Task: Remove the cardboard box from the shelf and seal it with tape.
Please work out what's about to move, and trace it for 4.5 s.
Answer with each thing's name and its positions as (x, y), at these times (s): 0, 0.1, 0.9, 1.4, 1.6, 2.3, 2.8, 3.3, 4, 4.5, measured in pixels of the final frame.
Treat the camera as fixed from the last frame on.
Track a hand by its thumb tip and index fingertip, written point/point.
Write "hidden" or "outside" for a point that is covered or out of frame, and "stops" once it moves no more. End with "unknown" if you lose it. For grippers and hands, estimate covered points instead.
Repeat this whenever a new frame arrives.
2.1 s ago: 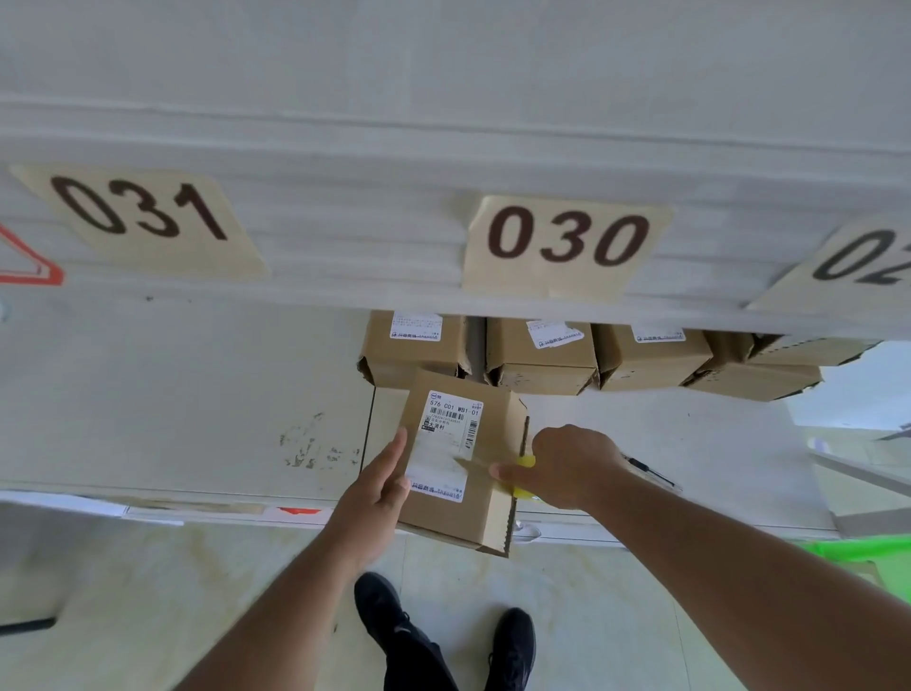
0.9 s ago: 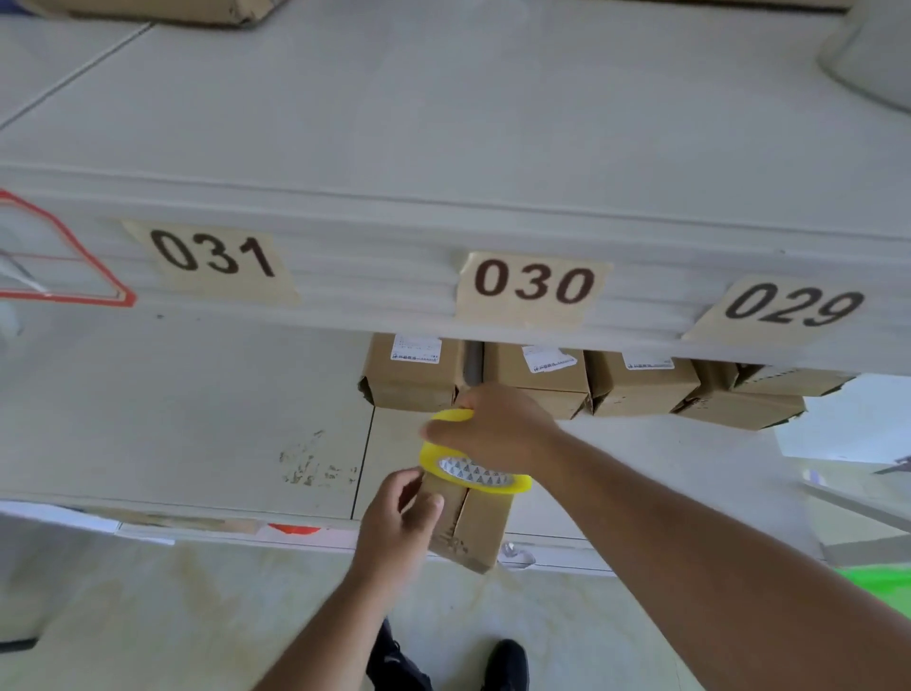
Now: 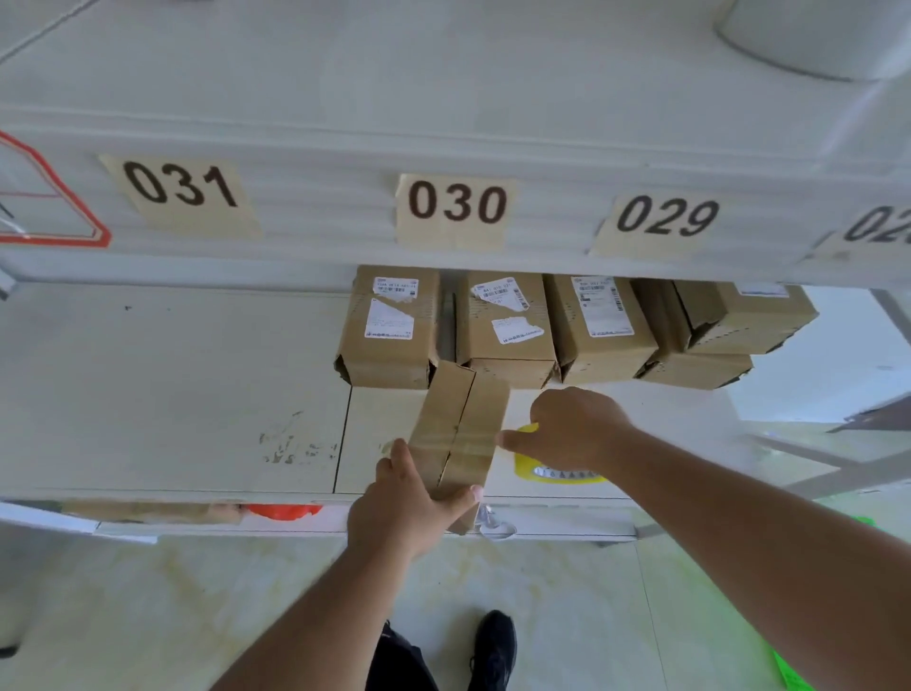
small cardboard box with white label: (458, 439) (458, 440) (472, 419) (464, 429) (441, 440) (442, 428) (480, 448) (482, 446) (482, 446) (471, 448)
yellow tape roll: (552, 459) (550, 463) (542, 474) (505, 452) (469, 433) (462, 427) (445, 455) (440, 438) stops
black and clear pen: (603, 449) (603, 449) (603, 449) (603, 449) (603, 449) (603, 449) (603, 449) (603, 449) (504, 411) (485, 406)
left hand: (480, 486)/(398, 439) (479, 482)/(397, 431) (503, 502)/(469, 432) (440, 466)/(421, 406) (418, 444)/(402, 418) (456, 385)/(435, 411) (466, 413)/(461, 421) (473, 382)/(462, 403) (470, 369)/(469, 397) (470, 389)/(466, 394)
right hand: (496, 428)/(538, 429) (494, 434)/(538, 436) (501, 447)/(543, 460) (490, 415)/(517, 445) (459, 396)/(484, 436) (494, 365)/(499, 368) (484, 475)/(528, 490) (540, 441)/(551, 475) (496, 420)/(504, 395) (487, 430)/(501, 392)

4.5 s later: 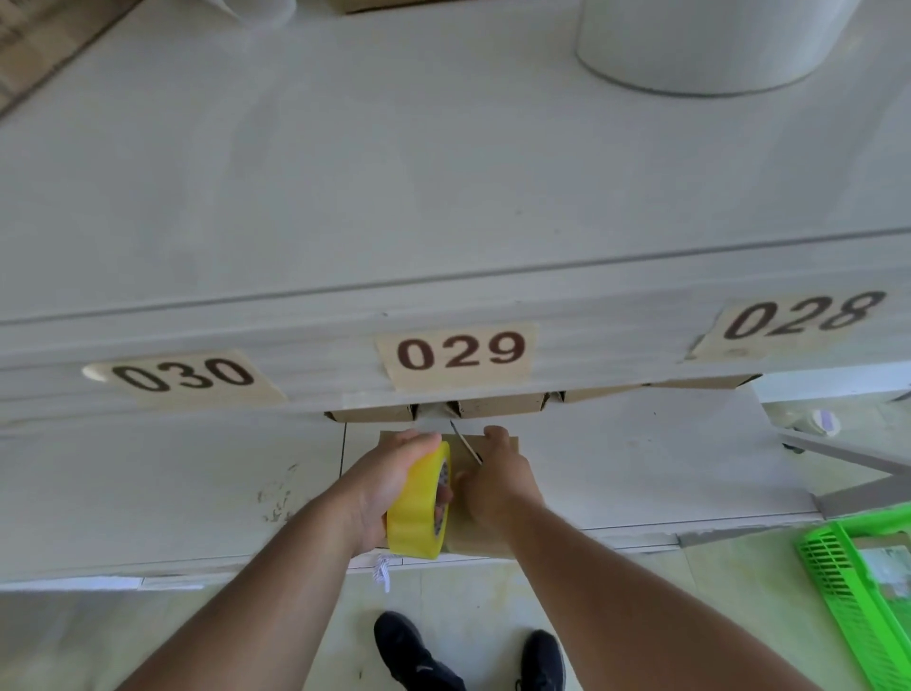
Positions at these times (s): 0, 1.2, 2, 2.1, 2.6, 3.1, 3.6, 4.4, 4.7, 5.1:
small cardboard box with white label: (454, 499) (464, 498) (464, 498) (464, 498) (465, 507) (455, 497) (436, 496) (475, 463) stops
yellow tape roll: (419, 499) (417, 498) (418, 505) (418, 506) (421, 509) (379, 517) (286, 532) (361, 608) (291, 638) (273, 680)
black and clear pen: (470, 447) (460, 445) (558, 447) (574, 454) (579, 470) stops
left hand: (443, 438)/(442, 441) (435, 440)/(448, 470) (431, 447)/(436, 450) (432, 447)/(438, 449) (435, 457)/(443, 452) (332, 485)/(356, 483) (248, 487)/(242, 467) (319, 523)/(247, 435) (274, 535)/(215, 449) (249, 548)/(211, 492)
right hand: (476, 472)/(490, 426) (474, 440)/(473, 449) (565, 442)/(576, 467) (587, 449)/(599, 477) (441, 452)/(442, 456) (451, 428)/(450, 428) (457, 572)/(448, 505) (321, 552)/(362, 489) (258, 581)/(297, 498) (221, 606)/(242, 555)

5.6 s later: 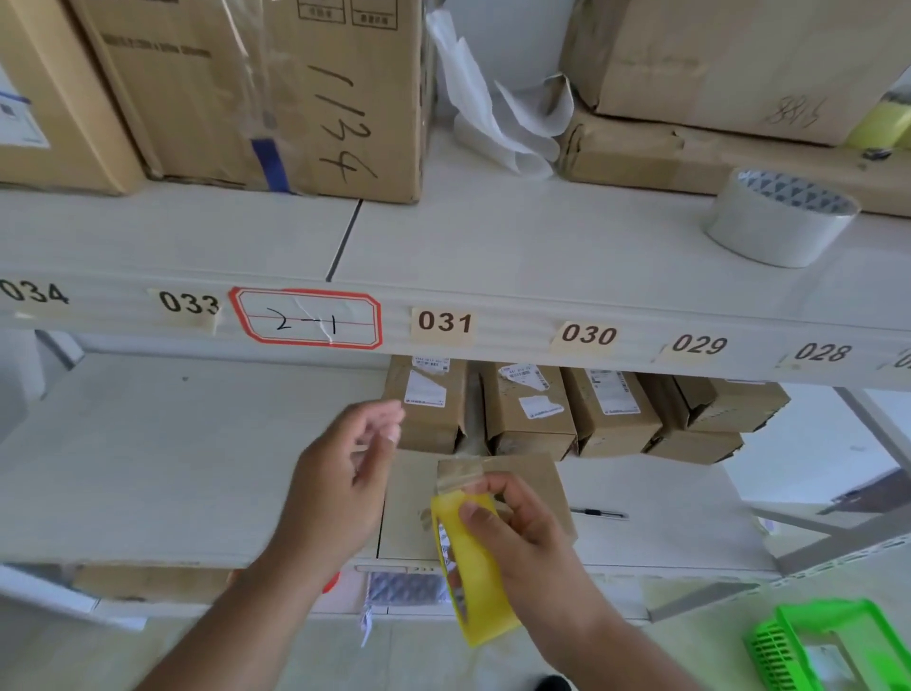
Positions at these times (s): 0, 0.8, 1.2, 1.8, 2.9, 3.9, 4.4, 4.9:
small cardboard box with white label: (510, 492) (510, 492) (510, 492) (510, 492) (510, 492) (479, 500) (471, 498) (471, 512)
yellow tape roll: (474, 566) (472, 566) (470, 574) (452, 546) (323, 492) stops
left hand: (396, 432)/(408, 412) (455, 479)/(459, 456) (458, 478)/(464, 463) (411, 466)/(409, 467) (350, 511)/(336, 521) (450, 503)/(450, 520) (449, 506)/(451, 522) (448, 505)/(446, 527)
right hand: (458, 506)/(461, 500) (452, 504)/(449, 492) (448, 514)/(444, 500) (459, 549)/(461, 490) (545, 522)/(551, 501) (487, 532)/(473, 520) (459, 502)/(476, 463) (482, 458)/(502, 446)

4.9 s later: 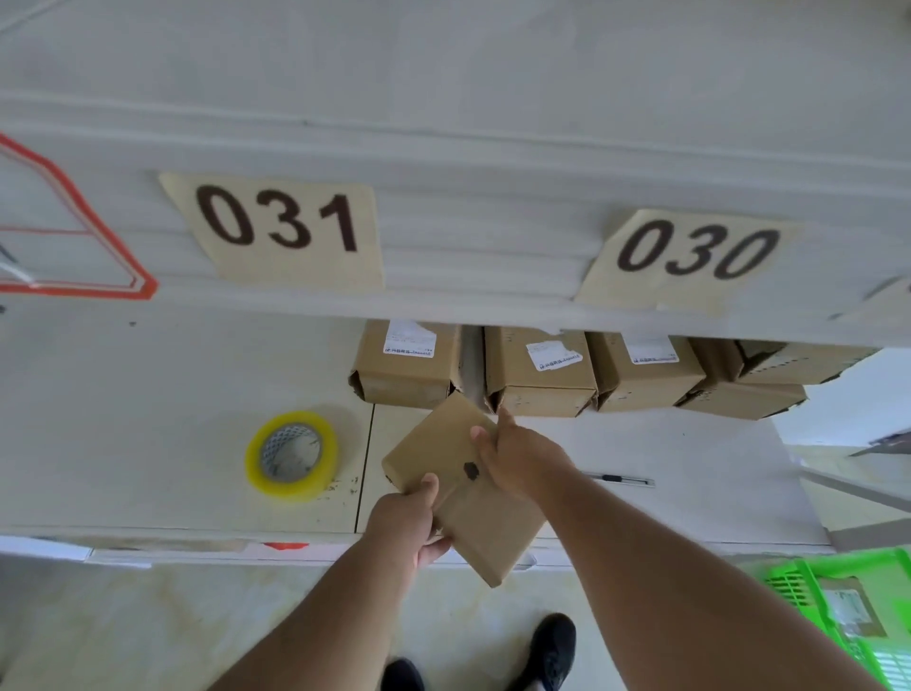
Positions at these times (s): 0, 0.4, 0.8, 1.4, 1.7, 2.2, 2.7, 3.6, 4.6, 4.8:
small cardboard box with white label: (464, 486) (462, 489) (464, 479) (459, 496) (453, 495) (480, 484) (481, 495) (476, 471) (500, 517) (505, 510)
left hand: (437, 477)/(435, 502) (430, 486)/(446, 494) (426, 459)/(448, 480) (430, 465)/(446, 493) (423, 483)/(446, 502) (441, 494)/(457, 509) (446, 495)/(455, 515) (443, 468)/(427, 447) (441, 471)/(421, 449) (428, 514)/(422, 496)
right hand: (479, 421)/(505, 403) (498, 482)/(485, 469) (445, 551)/(457, 496) (462, 444)/(491, 415) (499, 475)/(490, 440) (465, 549)/(460, 510) (481, 436)/(510, 409) (458, 514)/(471, 470) (540, 553)/(548, 508) (566, 505)/(575, 461)

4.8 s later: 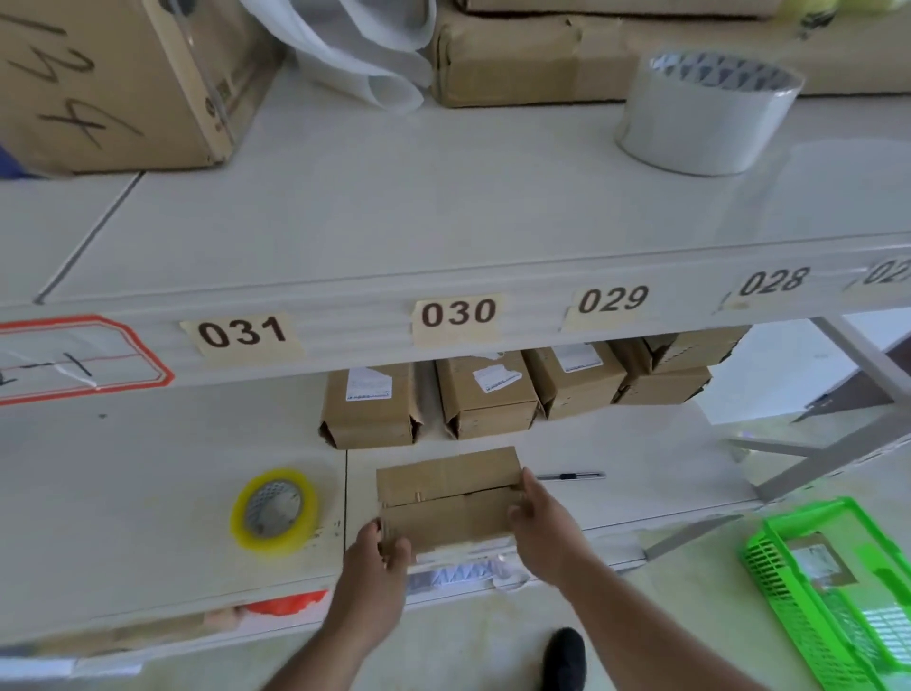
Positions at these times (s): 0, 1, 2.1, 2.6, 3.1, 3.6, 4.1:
small cardboard box with white label: (451, 506) (414, 506) stops
yellow tape roll: (275, 511) (278, 511) (371, 545) (339, 570) (374, 585) (394, 563) (409, 565)
left hand: (403, 535)/(396, 521) (274, 515)/(280, 516) (341, 585)/(352, 536) (275, 508)/(302, 462) (307, 525)/(306, 546) (293, 537)/(297, 543) (304, 540)/(358, 564)
right hand: (518, 502)/(523, 464) (454, 508)/(442, 510) (366, 601)/(395, 588) (380, 639)/(360, 593) (409, 627)/(393, 618) (373, 548)/(427, 549) (371, 551)/(437, 550)

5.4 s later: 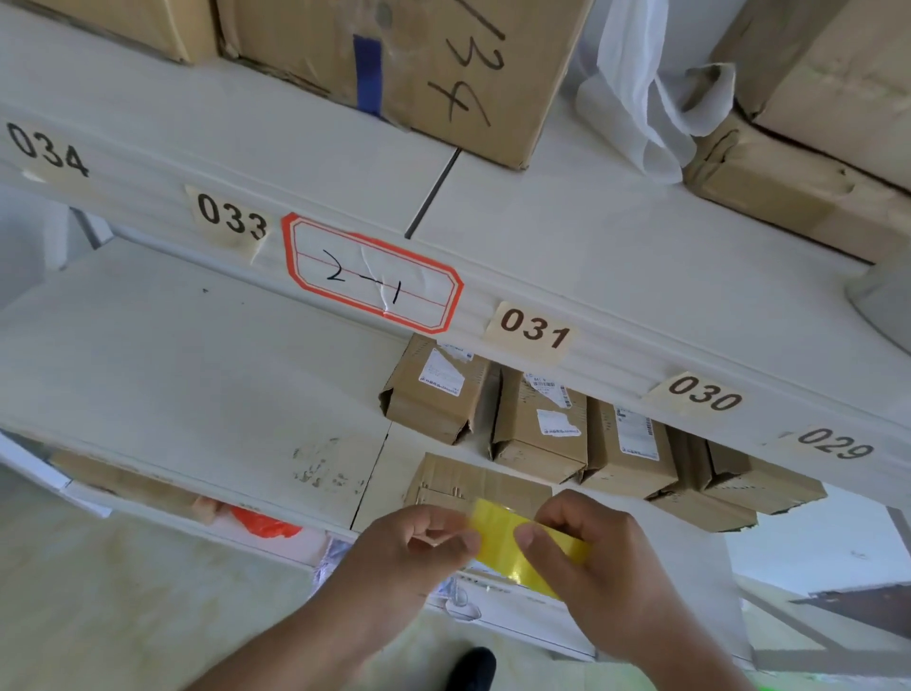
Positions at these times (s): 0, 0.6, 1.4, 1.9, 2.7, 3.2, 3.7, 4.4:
yellow tape roll: (524, 549) (509, 557) (560, 546) (575, 551) (601, 533) (599, 541) (597, 543) (590, 550)
left hand: (486, 534)/(478, 525) (449, 539)/(452, 551) (414, 507)/(419, 515) (424, 481)/(432, 499) (406, 473)/(411, 489) (404, 471)/(408, 488) (404, 471)/(407, 486) (409, 476)/(402, 492)
right hand: (520, 529)/(544, 553) (497, 543)/(522, 558) (531, 518)/(579, 542) (556, 539)/(578, 541) (568, 499)/(614, 527) (556, 507)/(607, 534) (553, 506)/(606, 534) (548, 513)/(598, 542)

